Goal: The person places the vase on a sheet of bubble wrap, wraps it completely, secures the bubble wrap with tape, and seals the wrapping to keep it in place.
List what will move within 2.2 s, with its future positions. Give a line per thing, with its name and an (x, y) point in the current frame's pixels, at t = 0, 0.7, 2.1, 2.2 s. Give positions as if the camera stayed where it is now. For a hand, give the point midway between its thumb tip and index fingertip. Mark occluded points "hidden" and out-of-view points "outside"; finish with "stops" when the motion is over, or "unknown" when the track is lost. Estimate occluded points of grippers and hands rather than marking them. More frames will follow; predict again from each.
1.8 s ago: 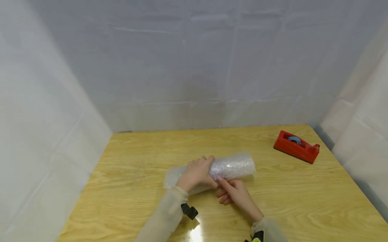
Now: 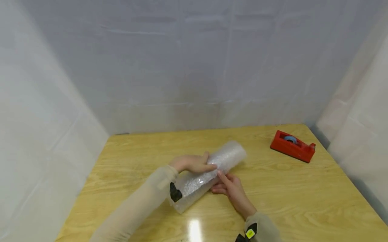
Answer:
left hand: (207, 157) (197, 152) stops
right hand: (211, 172) (210, 163) (206, 156) (206, 156)

